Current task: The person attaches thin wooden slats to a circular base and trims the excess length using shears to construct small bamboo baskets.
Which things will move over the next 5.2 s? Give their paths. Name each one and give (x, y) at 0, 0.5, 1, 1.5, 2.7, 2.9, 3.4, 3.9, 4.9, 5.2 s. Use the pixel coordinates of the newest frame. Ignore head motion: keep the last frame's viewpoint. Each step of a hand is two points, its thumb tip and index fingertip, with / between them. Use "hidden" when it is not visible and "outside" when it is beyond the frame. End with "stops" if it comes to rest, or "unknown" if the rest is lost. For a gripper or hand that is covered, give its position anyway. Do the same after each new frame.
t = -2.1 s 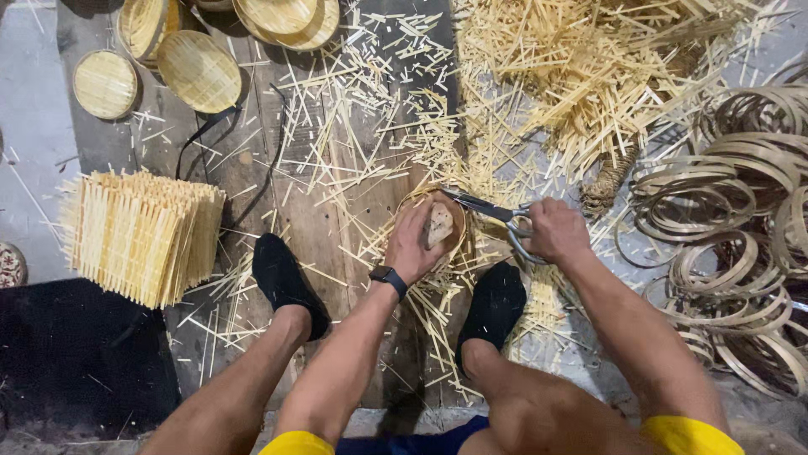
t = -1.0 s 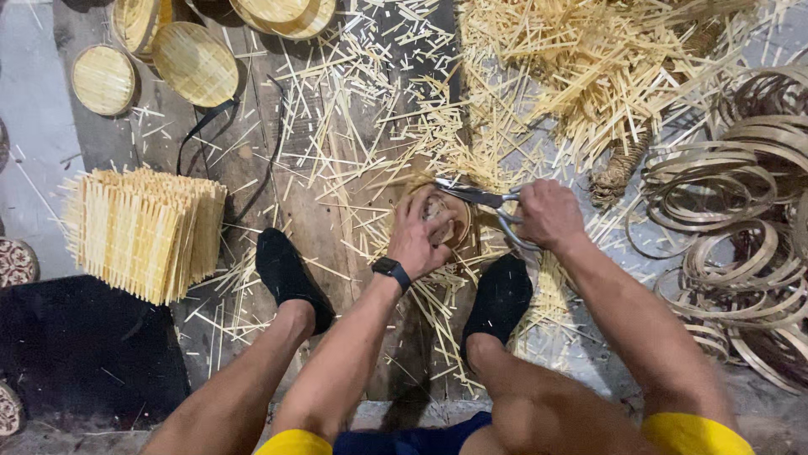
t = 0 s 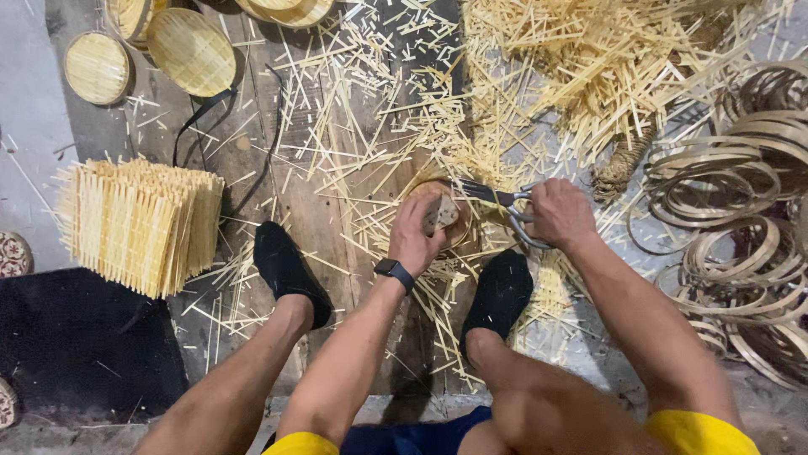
metal shears: (500, 198) (493, 199) (490, 202) (561, 171) (572, 169) stops
round wooden mold with handle: (439, 215) (439, 216) (442, 217) (438, 222) (443, 225) (444, 221) (457, 226) (480, 234) (438, 210) (441, 208)
round woven bamboo basket: hidden hidden hidden (437, 219) (441, 227) (443, 224) (446, 213) (384, 177) hidden hidden
left hand: (438, 232)/(436, 195) (457, 235)/(454, 202) (448, 248)/(466, 223) (415, 194)/(407, 186) (416, 248)/(423, 246) (421, 236)/(427, 242) (436, 209)/(439, 196) (349, 146)/(350, 155) (268, 185)/(237, 165) (190, 216)/(160, 207)
right hand: (522, 214)/(543, 194) (510, 213)/(532, 194) (505, 215)/(531, 195) (542, 212)/(591, 196) (470, 233)/(475, 237) (472, 228)/(476, 232) (448, 239)/(468, 222) (490, 231)/(493, 225) (467, 214)/(464, 220) (477, 219)/(476, 233)

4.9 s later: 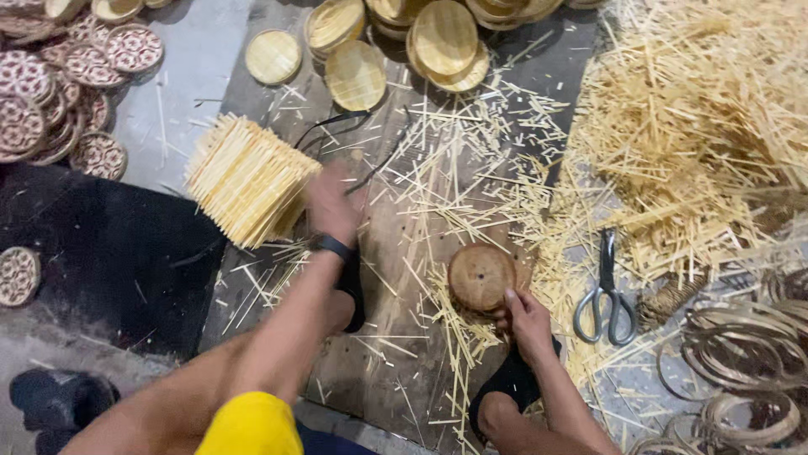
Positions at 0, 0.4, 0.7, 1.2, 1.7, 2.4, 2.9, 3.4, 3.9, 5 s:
woven bamboo slat mat: hidden (258, 174) (237, 131) (491, 271) (481, 278) (491, 271) stops
thin bamboo hoop: hidden hidden hidden hidden hidden (718, 372) (644, 340) (511, 387) (497, 336) (493, 267)
left hand: (355, 196)/(341, 170) (278, 192)/(256, 174) (250, 141)/(249, 139) (480, 309)/(481, 299) (440, 275)/(431, 269) (436, 248)/(420, 229) (583, 304)/(605, 296) (518, 262)/(518, 310) (474, 224)/(479, 263) (463, 244)/(462, 238)
right hand: (507, 292)/(500, 296) (512, 300)/(505, 312) (526, 294)/(517, 299) (509, 290)/(515, 293) (505, 292)/(517, 291) (669, 383)/(668, 381) (707, 377)/(715, 353) (516, 338)/(523, 324) (493, 278)/(508, 267) (527, 270)/(532, 267)

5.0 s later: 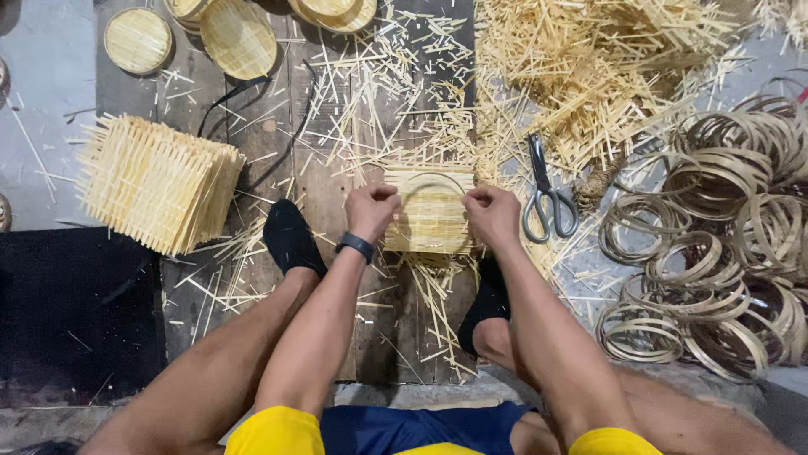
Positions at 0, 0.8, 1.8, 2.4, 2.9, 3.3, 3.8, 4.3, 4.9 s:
metal shears: (544, 190) (544, 190) (544, 190) (544, 190) (544, 190) (544, 190) (544, 190) (522, 213) (482, 225)
left hand: (397, 196)/(395, 191) (396, 206)/(391, 206) (397, 214)/(391, 211) (430, 186)/(430, 187) (426, 187)/(419, 197) (430, 199)/(419, 189) (407, 242)/(416, 234) (437, 230)/(440, 190) (445, 226)/(420, 193)
right hand: (464, 203)/(467, 200) (461, 211)/(465, 204) (460, 216)/(465, 211) (419, 255)/(420, 268) (454, 208)/(460, 212) (477, 195)/(481, 199) (564, 238)/(575, 232) (518, 250)/(527, 235) (490, 242)/(510, 230)

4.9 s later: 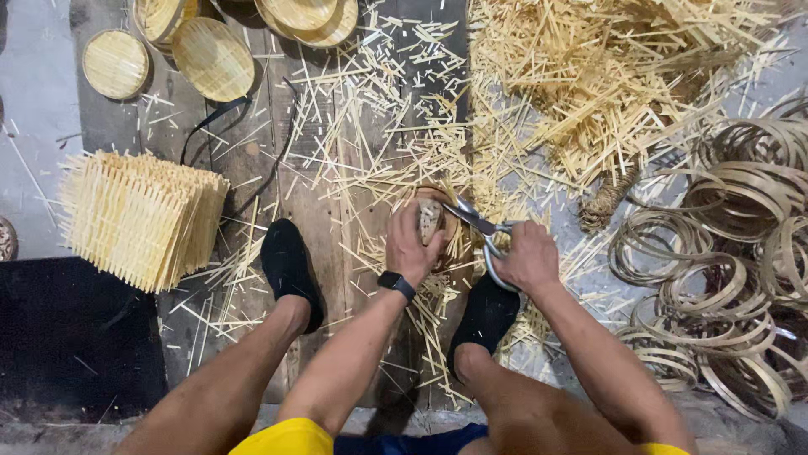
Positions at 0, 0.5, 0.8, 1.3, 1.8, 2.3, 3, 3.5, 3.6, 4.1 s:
left hand: (442, 234)/(413, 200) (430, 239)/(428, 201) (429, 242)/(435, 205) (441, 239)/(423, 206) (442, 236)/(427, 201) (437, 244)/(436, 206) (445, 242)/(414, 201) (436, 249)/(423, 204) (432, 249)/(419, 205) (423, 255)/(436, 218)
right hand: (493, 249)/(517, 234) (502, 235)/(527, 226) (499, 237)/(525, 225) (498, 240)/(521, 225) (503, 243)/(539, 226) (496, 236)/(519, 221) (505, 234)/(519, 222) (494, 238)/(517, 223) (500, 238)/(519, 222) (503, 238)/(527, 220)

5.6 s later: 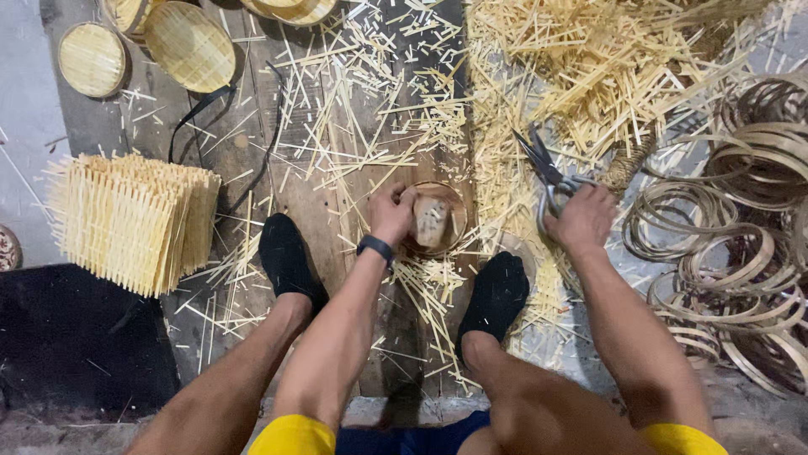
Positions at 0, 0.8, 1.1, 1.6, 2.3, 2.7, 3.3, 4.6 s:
round wooden mold with handle: (432, 220) (444, 227) (436, 224) (443, 234) (489, 233) (465, 225) (430, 208) (431, 203)
thin bamboo hoop: (432, 220) (444, 231) (435, 231) (434, 222) (374, 129) hidden hidden hidden
woven bamboo slat mat: hidden hidden hidden hidden hidden hidden (139, 219) (208, 133)
left hand: (412, 191)/(405, 187) (426, 199)/(425, 199) (409, 226)/(420, 227) (422, 230)/(420, 222) (329, 132)/(337, 132) (423, 181)/(414, 188) (221, 201)/(160, 182) (253, 174)/(253, 173)
right hand: (545, 215)/(585, 189) (471, 213)/(475, 217) (462, 238)/(464, 244) (467, 230)/(467, 232) (499, 231)/(494, 219) (480, 230)/(471, 213) (466, 217)/(460, 219) (488, 208)/(476, 214)

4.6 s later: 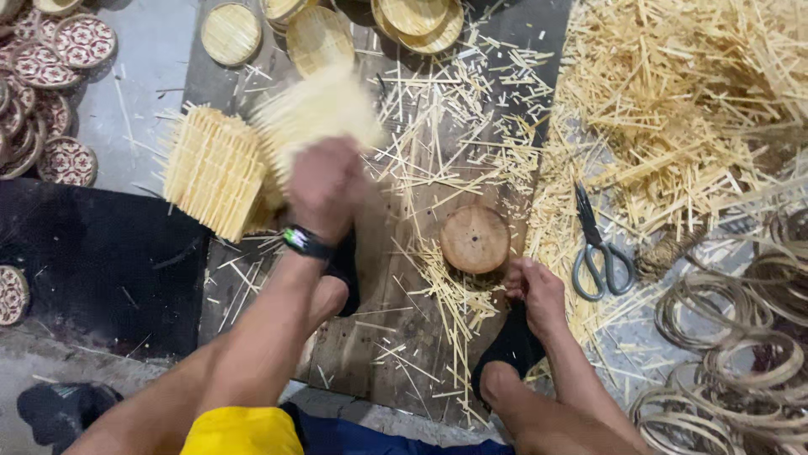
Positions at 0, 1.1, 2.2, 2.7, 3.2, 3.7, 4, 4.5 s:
woven bamboo slat mat: (318, 120) (473, 236) (493, 264) stops
thin bamboo hoop: hidden hidden (621, 307) (616, 357) (515, 374) (511, 239) (502, 274) (483, 254)
left hand: (348, 165)/(349, 164) (443, 241)/(434, 230) (581, 247)/(582, 231) (601, 297)/(607, 306) (490, 231)/(487, 298) (450, 203)/(458, 230) (465, 209)/(461, 229) (445, 197)/(444, 212)
right hand: (528, 259)/(513, 262) (531, 255)/(539, 250) (646, 329)/(652, 323) (668, 370)/(672, 341) (500, 317)/(506, 303) (570, 249)/(544, 239) (570, 247)/(553, 273) (536, 243)/(532, 248)

